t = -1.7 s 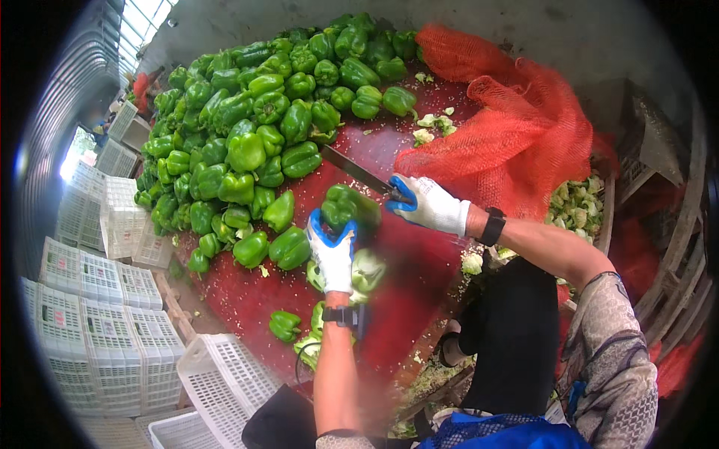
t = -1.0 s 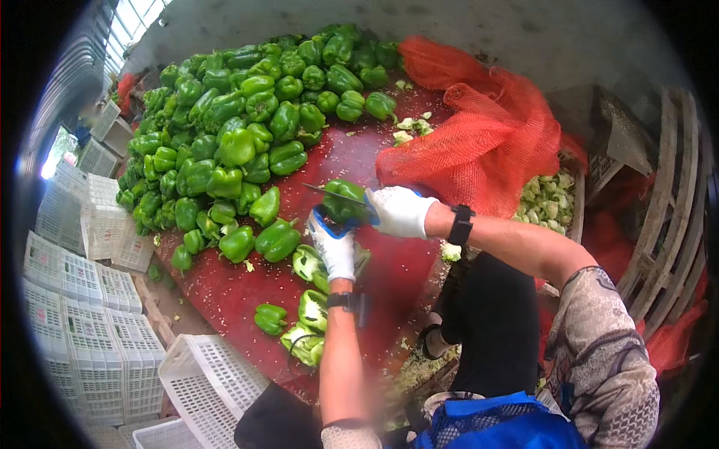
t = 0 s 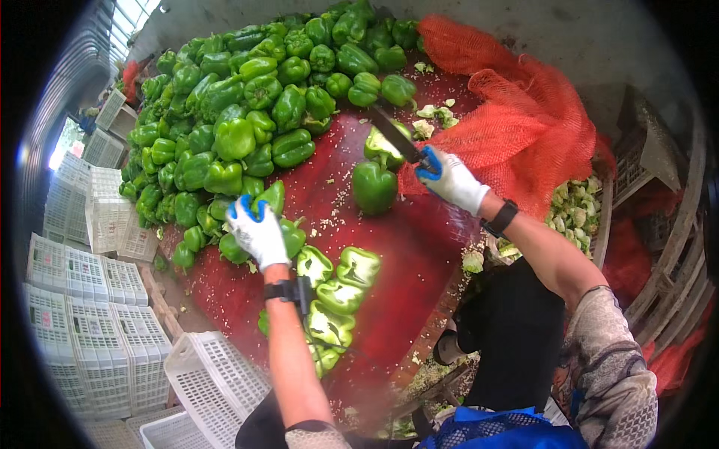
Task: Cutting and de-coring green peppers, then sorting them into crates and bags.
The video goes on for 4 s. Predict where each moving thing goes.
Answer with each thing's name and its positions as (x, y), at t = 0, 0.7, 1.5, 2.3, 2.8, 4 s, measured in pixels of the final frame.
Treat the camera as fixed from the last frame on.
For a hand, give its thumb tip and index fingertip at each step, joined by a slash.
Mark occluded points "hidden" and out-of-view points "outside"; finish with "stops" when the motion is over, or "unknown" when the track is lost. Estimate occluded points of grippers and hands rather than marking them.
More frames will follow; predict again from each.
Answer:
kitchen knife: (400, 139) (381, 143) (332, 212) (288, 209) (214, 272) hidden
light green pepper: (270, 200) (306, 196) (331, 202) (312, 227) stops
small green pepper: (233, 248) (233, 248) (233, 248) (236, 248) (248, 255) (249, 244)
left hand: (266, 206)/(247, 198) (312, 214)/(290, 191) (328, 211)/(319, 214) (228, 239)/(214, 236) (243, 253)/(242, 265) (258, 247)/(250, 250)
right hand: (416, 177)/(422, 164) (412, 181)/(417, 169) (352, 222)/(360, 213) (349, 217)/(353, 201) (277, 263)/(289, 250) (271, 263)/(278, 260)

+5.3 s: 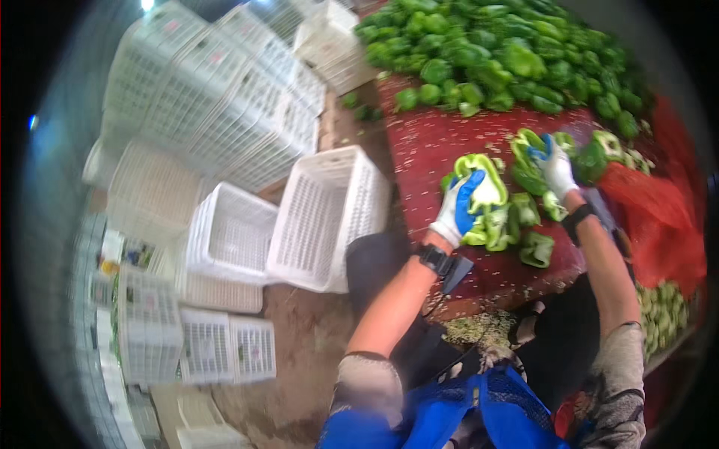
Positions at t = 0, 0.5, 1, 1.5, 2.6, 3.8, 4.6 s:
large green pepper half: (607, 145) (607, 145) (607, 145) (607, 145) (607, 145) (607, 145) (582, 139)
small green pepper: (481, 182) (440, 185) (444, 194) (443, 196) (467, 185) (337, 186) hidden
left hand: (480, 184)/(482, 173) (430, 170)/(456, 168) (428, 173)/(457, 177) (425, 179)/(449, 180) (464, 183)/(463, 168) (318, 180)/(337, 170) (375, 183)/(391, 177)
right hand: (534, 144)/(536, 138) (464, 207)/(452, 175) (465, 221)/(448, 187) (459, 218)/(442, 192) (481, 219)/(465, 197) (581, 183)/(584, 157) (581, 158)/(581, 149)

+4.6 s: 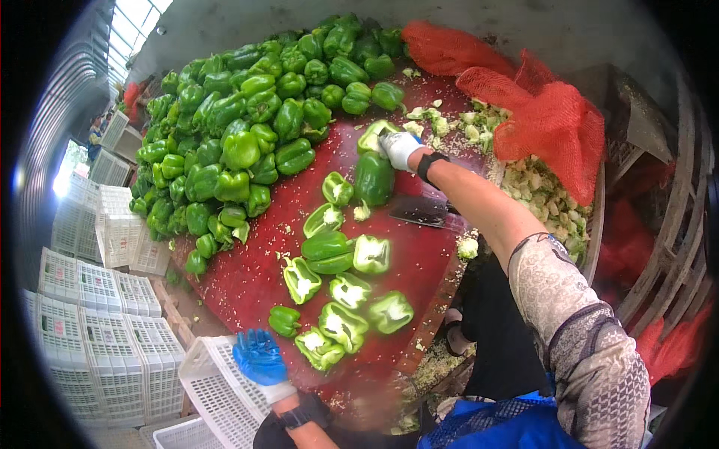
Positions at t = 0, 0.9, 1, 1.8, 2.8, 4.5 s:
large dark green pepper: (373, 178) (373, 178) (373, 178) (373, 178) (373, 178) (368, 214)
large green pepper half: (376, 137) (288, 332) (290, 329) (288, 313) (306, 301) (192, 370)
left hand: (233, 349)/(239, 334) (262, 329)/(282, 305) (264, 327)/(284, 304) (264, 325)/(275, 298) (293, 317)/(286, 292) (188, 398)/(192, 362)
right hand: (389, 155)/(383, 145) (325, 346)/(286, 332) (322, 342)/(285, 330) (326, 295)/(299, 282) (331, 293)/(301, 275) (367, 207)/(368, 186)

